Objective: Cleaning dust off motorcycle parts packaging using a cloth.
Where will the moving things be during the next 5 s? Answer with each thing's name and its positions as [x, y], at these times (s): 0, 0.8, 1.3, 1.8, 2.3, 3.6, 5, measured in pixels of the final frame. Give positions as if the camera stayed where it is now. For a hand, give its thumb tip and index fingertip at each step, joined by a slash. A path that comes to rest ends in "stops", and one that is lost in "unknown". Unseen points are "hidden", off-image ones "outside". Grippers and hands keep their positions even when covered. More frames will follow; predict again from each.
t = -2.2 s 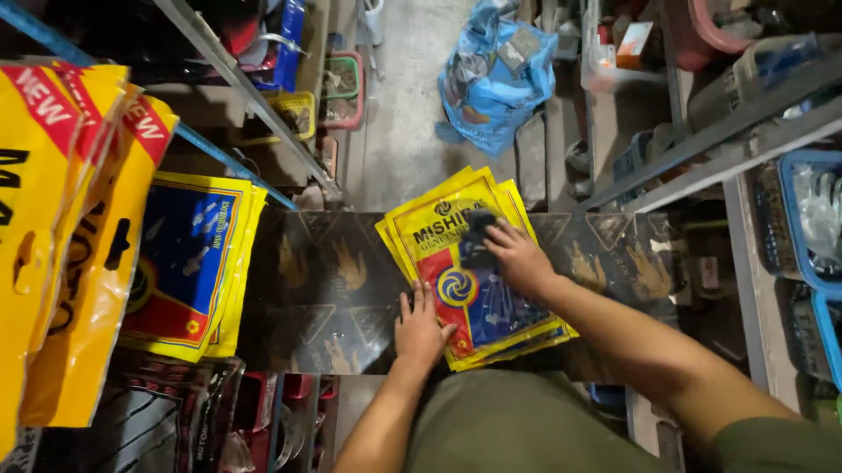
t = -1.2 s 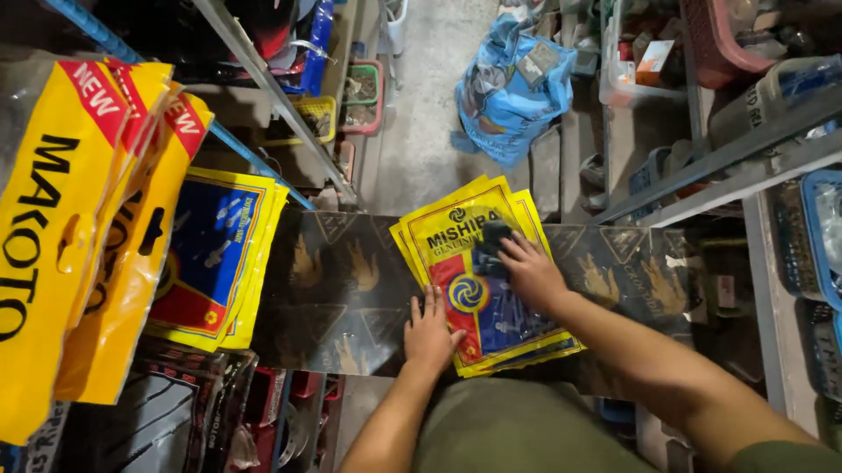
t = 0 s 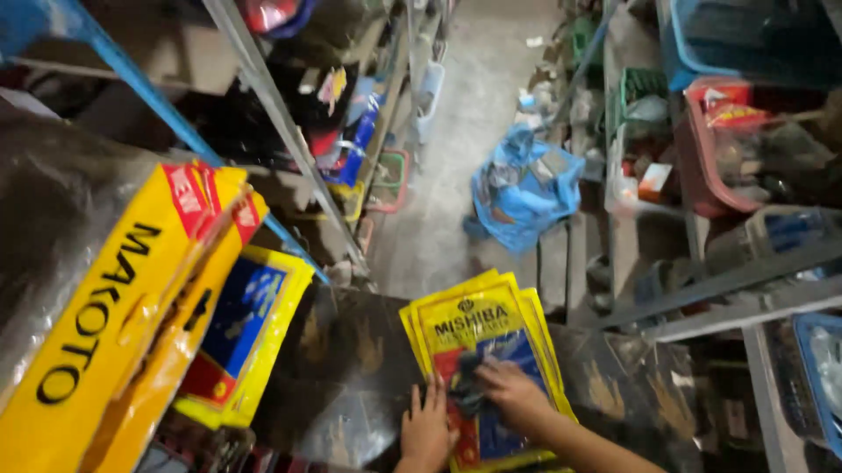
dark cleaning cloth: [468, 381] [462, 401] [484, 370] [489, 352] [462, 305] [427, 333] [434, 349]
left hand: [454, 430]/[439, 381] [448, 441]/[438, 386] [457, 441]/[435, 387] [456, 440]/[436, 387] [454, 440]/[430, 386] [454, 438]/[430, 384] [453, 441]/[422, 384]
right hand: [496, 403]/[477, 384] [489, 419]/[475, 412] [496, 390]/[491, 381] [504, 370]/[499, 361] [473, 319]/[467, 308] [443, 352]/[434, 337] [448, 377]/[432, 349]

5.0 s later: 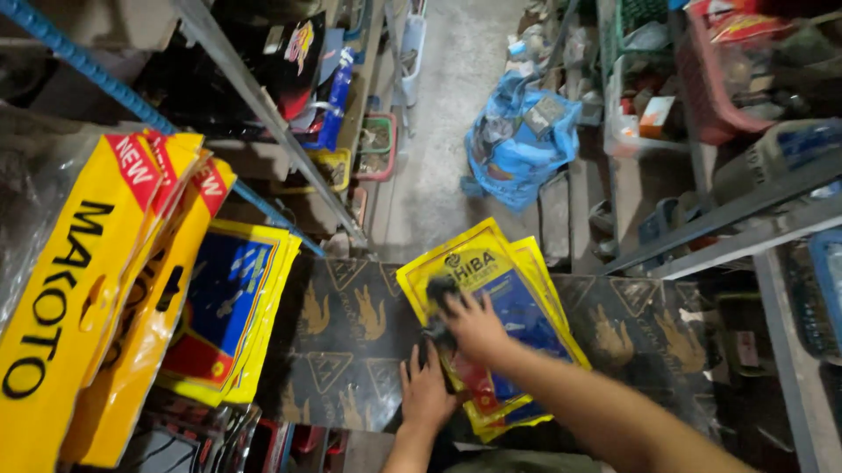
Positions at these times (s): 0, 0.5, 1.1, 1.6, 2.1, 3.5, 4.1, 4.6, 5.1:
dark cleaning cloth: [441, 309] [494, 299] [460, 257] [499, 355] [418, 287] [500, 367] [487, 352] [437, 301] [437, 273]
yellow Mishiba parts packet: [484, 319] [484, 319] [484, 319] [484, 319] [484, 319] [500, 307] [494, 314] [478, 333] [473, 330]
left hand: [468, 393]/[432, 343] [467, 398]/[442, 342] [464, 396]/[440, 344] [465, 393]/[440, 340] [462, 393]/[445, 356] [446, 348]/[437, 345] [433, 340]/[433, 343] [443, 355]/[426, 356] [444, 357]/[438, 348]
right hand: [457, 333]/[438, 309] [508, 333]/[500, 305] [476, 274]/[464, 248] [504, 391]/[497, 357] [440, 319]/[426, 304] [509, 396]/[492, 368] [491, 357]/[474, 335] [448, 301]/[433, 289] [452, 288]/[440, 262]

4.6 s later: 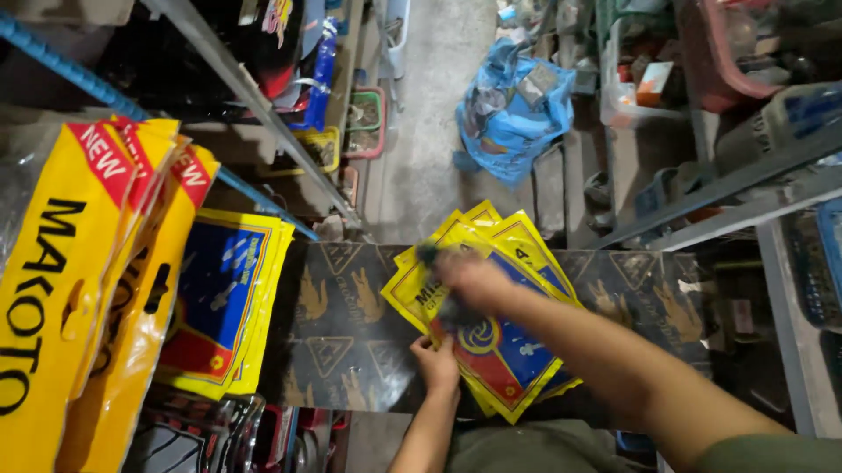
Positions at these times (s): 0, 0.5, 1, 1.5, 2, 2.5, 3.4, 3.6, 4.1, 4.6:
dark cleaning cloth: [443, 286] [442, 257] [515, 330] [425, 285] [429, 305] [469, 366] outside stops
yellow Mishiba parts packet: [484, 315] [481, 314] [477, 307] [482, 311] [485, 315] [473, 296] [407, 350] [381, 379] [143, 374] [225, 418]
left hand: [447, 337]/[430, 338] [448, 339]/[443, 329] [437, 332]/[439, 327] [440, 331]/[436, 324] [445, 341]/[440, 328] [425, 332]/[434, 325] [377, 399]/[378, 380] [358, 455]/[354, 424] outside outside/[328, 463]
right hand: [451, 283]/[436, 271] [455, 269]/[442, 244] [528, 336]/[520, 307] [448, 309]/[433, 295] [442, 296]/[424, 280] [466, 369]/[453, 348] [530, 362]/[524, 320] [511, 353]/[507, 343] [258, 267]/[249, 270] [389, 259]/[373, 245]

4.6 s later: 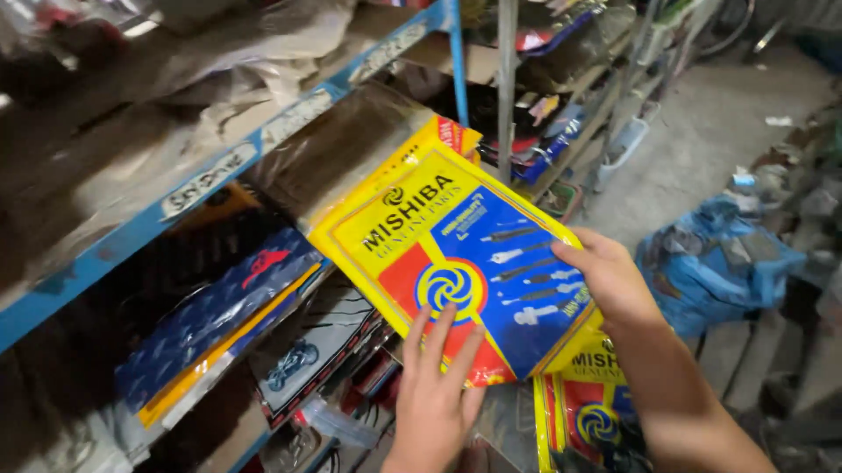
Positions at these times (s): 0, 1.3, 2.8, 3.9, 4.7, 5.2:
dark cleaning cloth: [626, 440] [626, 440] [626, 440] [643, 313] [647, 428] [660, 315]
yellow Mishiba parts packet: [458, 260] [456, 263] [443, 217] stops
yellow Mishiba parts packet: [599, 401] [599, 401] [636, 415] [626, 406] [627, 397] [636, 406]
left hand: [486, 380]/[483, 331] [473, 339]/[465, 315] [535, 354]/[524, 324] [581, 426]/[561, 372] [577, 414]/[559, 371] [572, 413]/[566, 376]
right hand: [561, 249]/[550, 239] [528, 308]/[504, 275] [582, 402]/[595, 360] [602, 339]/[618, 312] [614, 464]/[642, 437] [608, 312]/[614, 296]

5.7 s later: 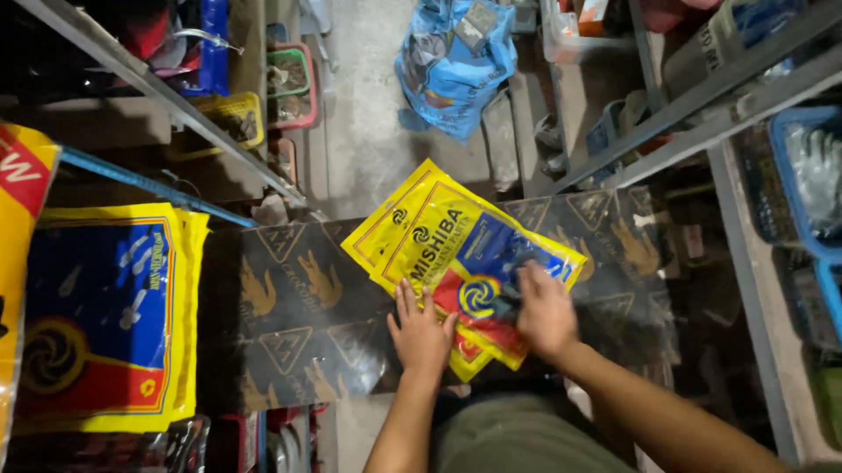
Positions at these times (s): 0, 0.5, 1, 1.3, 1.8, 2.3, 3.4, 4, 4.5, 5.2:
dark cleaning cloth: [516, 296] [416, 227] [489, 298] [490, 308] [400, 230] [489, 315] [435, 232] [518, 268] [419, 216] [506, 260]
yellow Mishiba parts packet: [484, 273] [483, 264] [479, 263] [474, 258] [484, 264] [479, 258] [490, 271] [476, 260] [484, 265] [475, 258]
left hand: [458, 317]/[427, 293] [458, 317]/[429, 290] [456, 318]/[409, 294] [440, 315]/[409, 296] [434, 311]/[416, 297] [432, 310]/[411, 291] [436, 313]/[419, 294] [430, 310]/[413, 289] stops
right hand: [524, 303]/[522, 269] [422, 228]/[427, 192] [493, 308]/[492, 267] [494, 324]/[488, 290] [405, 239]/[389, 216] [498, 337]/[485, 303] [450, 221]/[434, 198] [525, 285]/[526, 247] [422, 217]/[418, 189] [507, 277]/[513, 244]

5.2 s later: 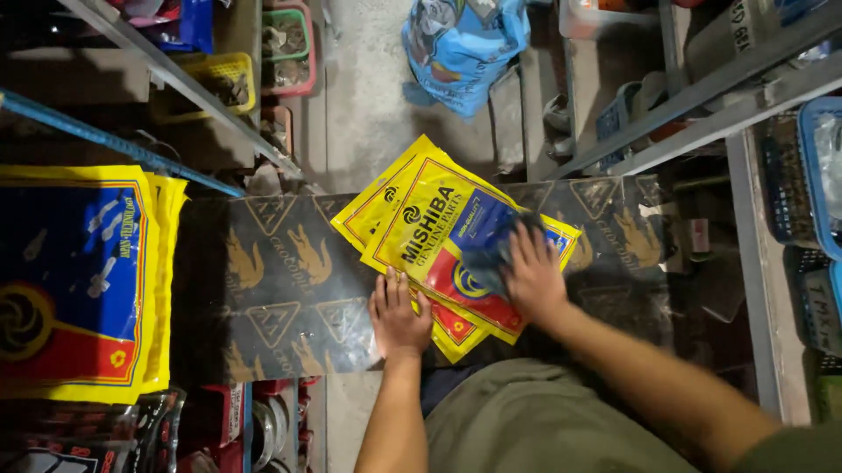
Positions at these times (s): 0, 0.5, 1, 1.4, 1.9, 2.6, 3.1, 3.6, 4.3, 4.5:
dark cleaning cloth: [503, 252] [429, 229] [420, 191] [475, 308] [394, 242] [473, 243] [522, 230] [409, 216] [475, 284] [416, 249]
left hand: [421, 295]/[404, 274] [420, 298]/[406, 274] [418, 297]/[404, 274] [420, 290]/[405, 267] [435, 323]/[416, 299] [447, 293]/[427, 258] [446, 293]/[427, 258] [433, 294]/[422, 280] [437, 288]/[419, 253] [425, 277]/[402, 250]
right hand: [502, 269]/[512, 236] [433, 239]/[439, 208] [427, 201]/[423, 173] [495, 318]/[475, 288] [409, 254]/[387, 243] [480, 257]/[482, 223] [526, 238]/[533, 199] [420, 225]/[402, 200] [485, 302]/[475, 270] [428, 275]/[407, 250]

